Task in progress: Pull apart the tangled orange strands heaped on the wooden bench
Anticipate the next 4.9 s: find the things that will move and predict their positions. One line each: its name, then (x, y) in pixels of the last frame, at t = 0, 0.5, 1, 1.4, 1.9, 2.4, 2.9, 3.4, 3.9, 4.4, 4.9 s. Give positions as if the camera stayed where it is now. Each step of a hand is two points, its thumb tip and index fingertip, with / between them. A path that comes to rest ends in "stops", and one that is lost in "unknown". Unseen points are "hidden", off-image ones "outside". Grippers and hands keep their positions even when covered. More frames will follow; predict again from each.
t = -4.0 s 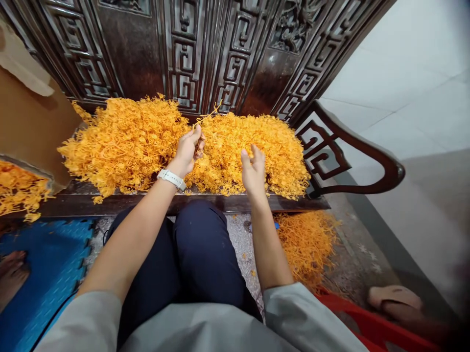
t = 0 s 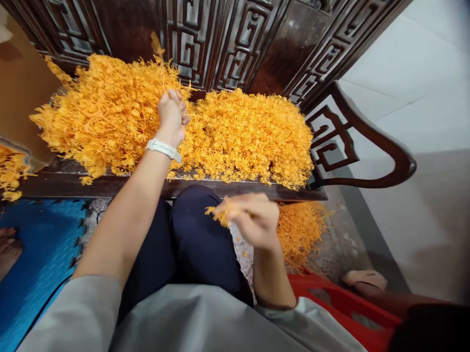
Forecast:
orange branching sprig: (163, 66) (211, 94) (455, 253) (327, 266) hidden hidden hidden hidden hidden hidden hidden
small orange strand piece: (220, 213) (227, 192) (217, 202) (220, 204) (229, 189) (243, 168) (208, 128) (217, 141) (209, 128) (245, 144) (236, 151)
left hand: (197, 81)/(197, 106) (235, 109)/(232, 117) (376, 224)/(401, 231) (316, 249)/(329, 247) (306, 201)/(299, 196) (232, 161)/(227, 168) (219, 120)/(214, 131) (224, 130)/(215, 141) (219, 117)/(213, 121) (254, 145)/(239, 143) (235, 147)/(230, 145)
right hand: (223, 205)/(214, 209) (223, 182)/(220, 186) (209, 197)/(206, 200) (213, 197)/(209, 201) (263, 190)/(261, 184) (253, 169)/(249, 168) (241, 138)/(248, 122) (226, 169)/(215, 176) (272, 144)/(281, 134) (247, 140)/(236, 146) (238, 166)/(228, 173)

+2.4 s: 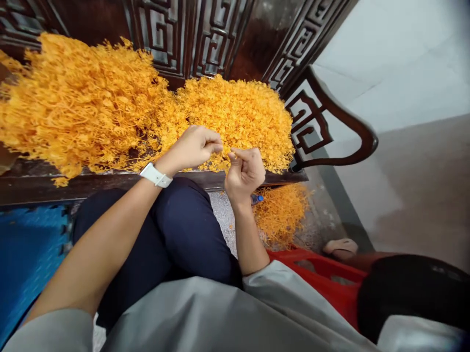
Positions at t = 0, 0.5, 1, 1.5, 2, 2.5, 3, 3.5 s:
small orange strand piece: (227, 154) (189, 114) (201, 129) (191, 115) (228, 129) (219, 137) (186, 110) (228, 147)
left hand: (217, 147)/(212, 155) (199, 105)/(196, 118) (206, 116)/(198, 128) (200, 103)/(195, 108) (236, 129)/(222, 129) (218, 133)/(214, 131) (189, 99)/(189, 102) (237, 146)/(230, 151)
right hand: (236, 153)/(232, 153) (223, 122)/(230, 107) (210, 155)/(199, 162) (255, 129)/(263, 119) (229, 125)/(220, 132) (222, 151)/(212, 159) (224, 128)/(220, 129) (227, 150)/(219, 155)

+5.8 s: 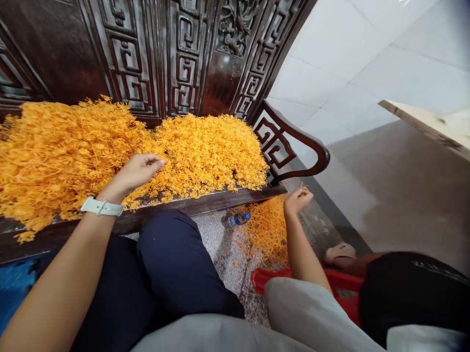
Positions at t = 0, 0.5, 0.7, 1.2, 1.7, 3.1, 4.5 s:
orange branching sprig: hidden hidden hidden hidden (118, 150) (110, 45) (140, 141)
left hand: (166, 162)/(165, 167) (156, 182)/(151, 179) (173, 190)/(168, 180) (170, 189)/(167, 171) (116, 164)/(102, 149) (118, 154)/(91, 142) (123, 128)/(136, 142)
right hand: (301, 192)/(301, 191) (221, 175)/(222, 172) (146, 158)/(149, 158) (130, 140)/(132, 144) (114, 148)/(118, 149) (130, 27)/(128, 42) (182, 140)/(189, 143)

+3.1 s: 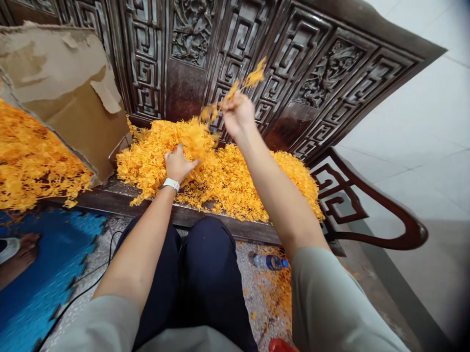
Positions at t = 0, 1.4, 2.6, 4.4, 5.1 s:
orange branching sprig: (231, 93) (228, 158) (206, 148) (222, 164) (222, 173)
left hand: (199, 161)/(185, 148) (223, 147)/(223, 157) (211, 143)/(202, 152) (222, 170)/(224, 164) (227, 174)/(226, 172)
right hand: (249, 84)/(246, 93) (262, 166)/(262, 169) (227, 230)/(224, 225) (247, 205)/(238, 201) (232, 205)/(227, 214)

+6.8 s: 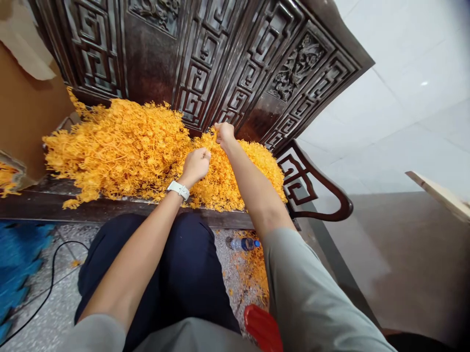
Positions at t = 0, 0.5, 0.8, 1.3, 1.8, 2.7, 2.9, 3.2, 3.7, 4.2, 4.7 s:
orange branching sprig: (206, 156) (199, 152) (190, 147) (198, 158) (189, 147) (197, 155) (208, 165) (207, 167) (217, 172) (216, 170) (216, 168)
small orange strand tuft: hidden (232, 127) (220, 132) (219, 166) hidden hidden hidden hidden hidden hidden hidden
left hand: (209, 155)/(204, 161) (204, 155)/(198, 162) (201, 144)/(192, 149) (206, 156)/(202, 162) (196, 149)/(189, 155) (206, 155)/(202, 160) (222, 159)/(208, 165) (221, 163)/(209, 166) (233, 179)/(221, 182) (232, 174)/(224, 175) (231, 164)/(222, 172)

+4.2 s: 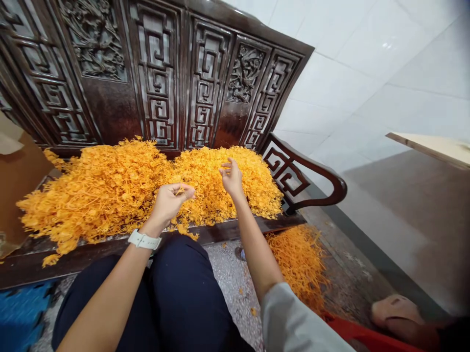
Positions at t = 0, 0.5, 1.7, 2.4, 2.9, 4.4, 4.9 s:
orange branching sprig: (183, 191) (182, 189) (183, 183) (175, 183) (180, 181) (173, 180) (194, 191)
left hand: (198, 191)/(193, 194) (194, 182)/(192, 191) (186, 181)/(189, 188) (165, 169)/(177, 173) (184, 183)/(180, 173) (178, 180)/(173, 176) (202, 190)/(198, 191)
right hand: (220, 169)/(224, 162) (216, 197)/(217, 199) outside (196, 209)/(193, 199) (199, 195)/(198, 188) (223, 190)/(231, 178) (207, 190)/(207, 195)

